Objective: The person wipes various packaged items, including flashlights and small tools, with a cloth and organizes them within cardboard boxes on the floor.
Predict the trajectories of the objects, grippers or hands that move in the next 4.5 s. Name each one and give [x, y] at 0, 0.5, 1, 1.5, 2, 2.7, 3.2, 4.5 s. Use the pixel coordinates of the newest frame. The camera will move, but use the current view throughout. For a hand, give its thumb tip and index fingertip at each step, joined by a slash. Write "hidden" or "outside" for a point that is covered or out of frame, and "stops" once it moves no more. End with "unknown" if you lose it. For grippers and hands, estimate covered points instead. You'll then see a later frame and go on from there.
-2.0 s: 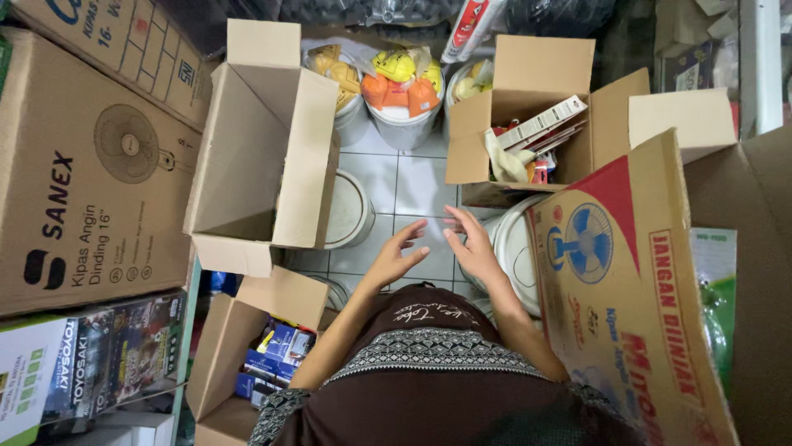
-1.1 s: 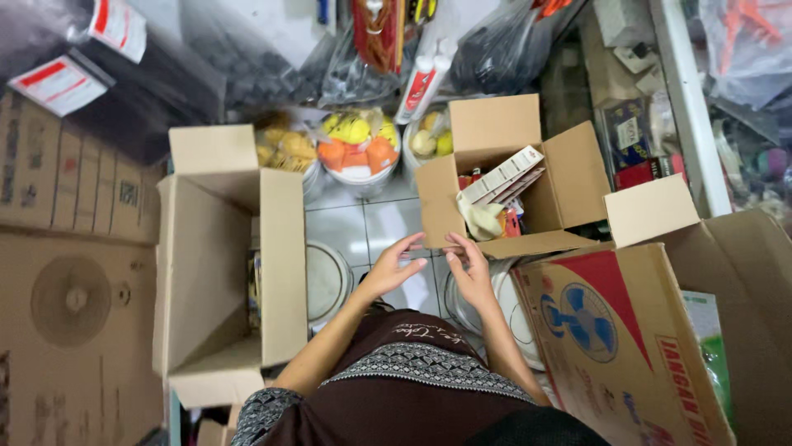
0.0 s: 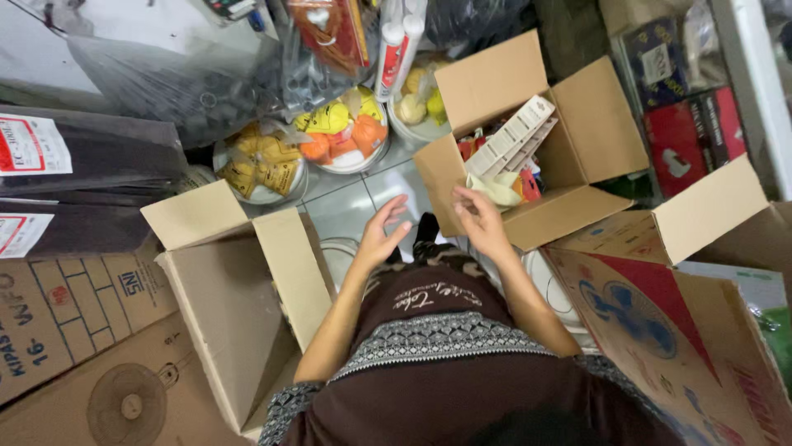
pale yellow cloth: [497, 190] [497, 190] [497, 190] [497, 190] [497, 190] [518, 192] [602, 117] [490, 138]
packaged red utility lighter: [509, 135] [509, 135] [509, 135] [536, 138] [543, 139] [510, 122] [525, 124] [465, 123]
left hand: [408, 225]/[401, 196] [451, 196]/[447, 167] [510, 177]/[510, 158] [542, 144]/[536, 125] [551, 136]/[544, 122] [534, 89]/[546, 91] [546, 103]/[567, 128] [477, 83]/[495, 106]
right hand: [459, 209]/[457, 190] [482, 195]/[488, 172] [534, 165]/[547, 160] [538, 149]/[536, 143] [545, 149]/[535, 147] [512, 195]/[507, 189] [643, 127]/[666, 98] [506, 155]/[502, 133]

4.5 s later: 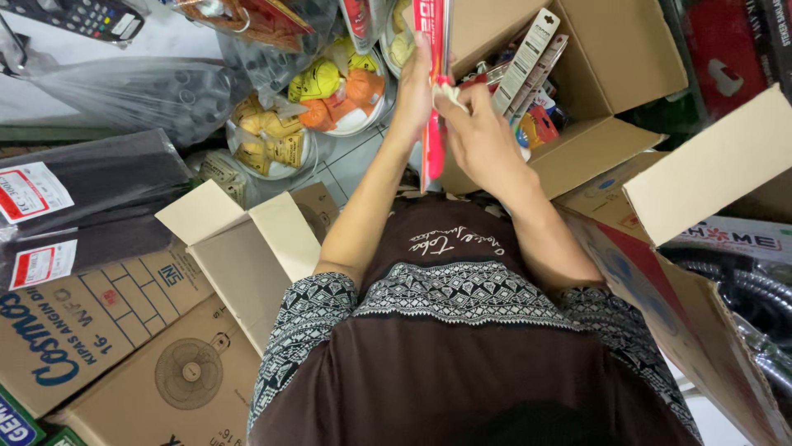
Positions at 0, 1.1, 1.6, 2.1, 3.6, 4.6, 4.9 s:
pale yellow cloth: [452, 97] [499, 109] [460, 125] [456, 153] outside outside outside
packaged red utility lighter: [434, 74] [423, 70] [418, 61] [417, 56] outside outside outside
left hand: [415, 38]/[450, 57] [378, 5]/[430, 11] outside outside outside outside outside
right hand: [452, 128]/[440, 104] [507, 118]/[503, 93] [471, 136]/[458, 113] [469, 162]/[455, 143] outside outside outside

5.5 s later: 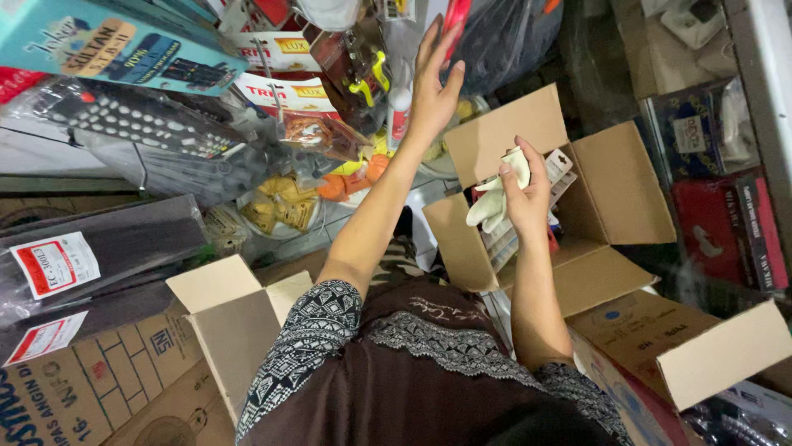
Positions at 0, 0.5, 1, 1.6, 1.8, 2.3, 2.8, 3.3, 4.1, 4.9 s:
pale yellow cloth: [501, 192] [502, 241] [516, 246] [506, 261] [514, 254] [555, 268] [590, 212] [563, 249] [564, 238] [523, 248]
packaged red utility lighter: [544, 183] [544, 183] [544, 183] [554, 207] [562, 201] [501, 195] [513, 221] [511, 229] [501, 212] [487, 206]
left hand: [460, 65]/[455, 25] [510, 240]/[516, 218] [517, 252]/[521, 237] [526, 234]/[524, 214] [542, 221]/[528, 194] [506, 187]/[530, 203] [516, 229]/[528, 248] [508, 236]/[522, 236] [511, 213]/[528, 219] [489, 182]/[517, 190]
right hand: [504, 166]/[517, 141] [509, 225]/[512, 217] [530, 234]/[541, 222] [535, 224]/[542, 214] [538, 239]/[550, 222] [570, 260]/[590, 243] [589, 204]/[596, 199] [592, 214]/[595, 212] [567, 224]/[573, 212] [511, 262]/[514, 241]

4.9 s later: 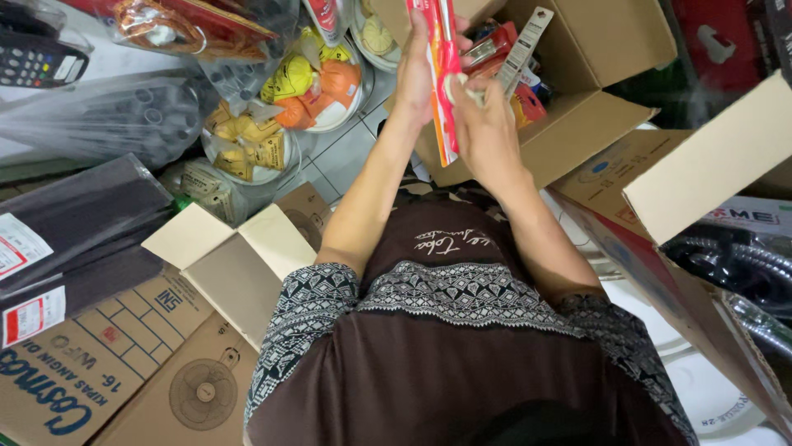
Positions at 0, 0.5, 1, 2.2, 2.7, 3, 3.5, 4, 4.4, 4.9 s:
pale yellow cloth: [468, 89] [520, 16] [513, 45] [487, 116] [495, 124] [449, 121] [440, 137] [464, 125] [491, 112] [501, 127]
packaged red utility lighter: [443, 62] [464, 78] [466, 75] [436, 75] [427, 74] [431, 72] [421, 65] [411, 58] [419, 70] [424, 68]
left hand: [410, 14]/[455, 16] [453, 59]/[482, 65] [445, 74]/[483, 95] [399, 37]/[455, 37] [385, 24]/[438, 20] [393, 23]/[435, 19] [382, 14]/[409, 19] [355, 12]/[380, 16] [372, 15]/[411, 17] [378, 17]/[432, 6]
right hand: [459, 114]/[454, 83] [507, 13]/outside [529, 19]/outside [492, 99]/[491, 74] [484, 116]/[484, 91] [458, 131]/[446, 111] [454, 164]/[436, 145] [464, 126]/[463, 101] [505, 91]/[507, 68] [504, 103]/[501, 91]

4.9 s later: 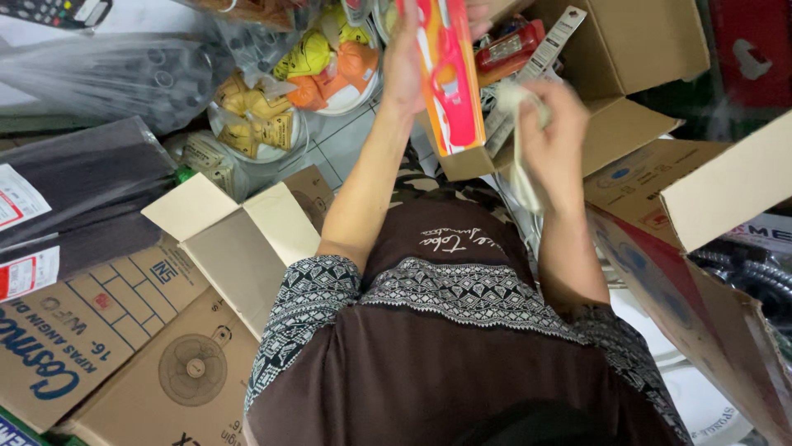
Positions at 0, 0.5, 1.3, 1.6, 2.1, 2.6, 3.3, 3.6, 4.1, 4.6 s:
pale yellow cloth: [520, 124] [486, 125] outside outside outside outside [517, 84] [532, 89] [541, 86] [541, 86]
packaged red utility lighter: [445, 59] [433, 31] outside outside outside hidden hidden hidden hidden hidden
packaged blue utility lighter: [544, 52] [544, 52] [544, 52] [544, 52] [544, 52] [544, 52] [544, 52] [544, 52] outside outside
left hand: [403, 5]/outside [408, 13]/outside outside outside outside outside [518, 85]/[515, 68] [531, 65]/[532, 60] [593, 43]/[560, 39] [573, 1]/[571, 13]
right hand: [525, 100]/[522, 87] [487, 101]/[489, 84] outside outside outside outside [529, 67]/[527, 68] [548, 70]/[550, 65] [551, 75]/[555, 65] [565, 60]/[575, 43]

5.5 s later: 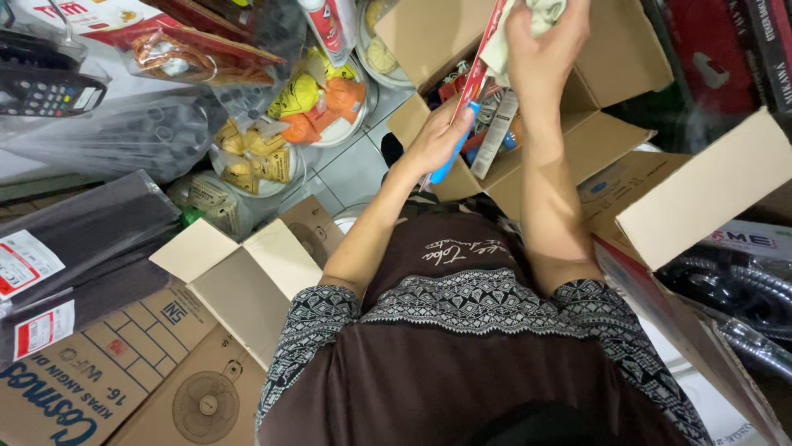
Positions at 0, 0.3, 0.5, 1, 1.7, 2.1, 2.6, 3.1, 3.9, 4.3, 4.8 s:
pale yellow cloth: [520, 27] [512, 47] [498, 46] [554, 39] [497, 70] [438, 126] [407, 147] [357, 163] [413, 121] [390, 184] [393, 175]
packaged blue utility lighter: [470, 93] [455, 121] [444, 149] [426, 170] [423, 174] [410, 131] [314, 141] [282, 128] [272, 115] [286, 96] [301, 95]
left hand: [468, 112]/[482, 87] [448, 120]/[463, 138] [432, 128]/[455, 151] [407, 126]/[443, 143] [429, 112]/[451, 135] [415, 104]/[439, 89] [340, 105]/[394, 87] [352, 84]/[385, 83] [330, 58]/[383, 55] [313, 45]/[349, 32] [325, 53]/[353, 50]
right hand: [525, 8]/outside outside [508, 28]/outside [566, 28]/outside [490, 62]/[513, 39] [434, 136]/[433, 117] [408, 142]/[410, 119] [365, 166]/[352, 151] [418, 128]/[422, 95] [393, 177]/[376, 161] [402, 198]/[386, 181]

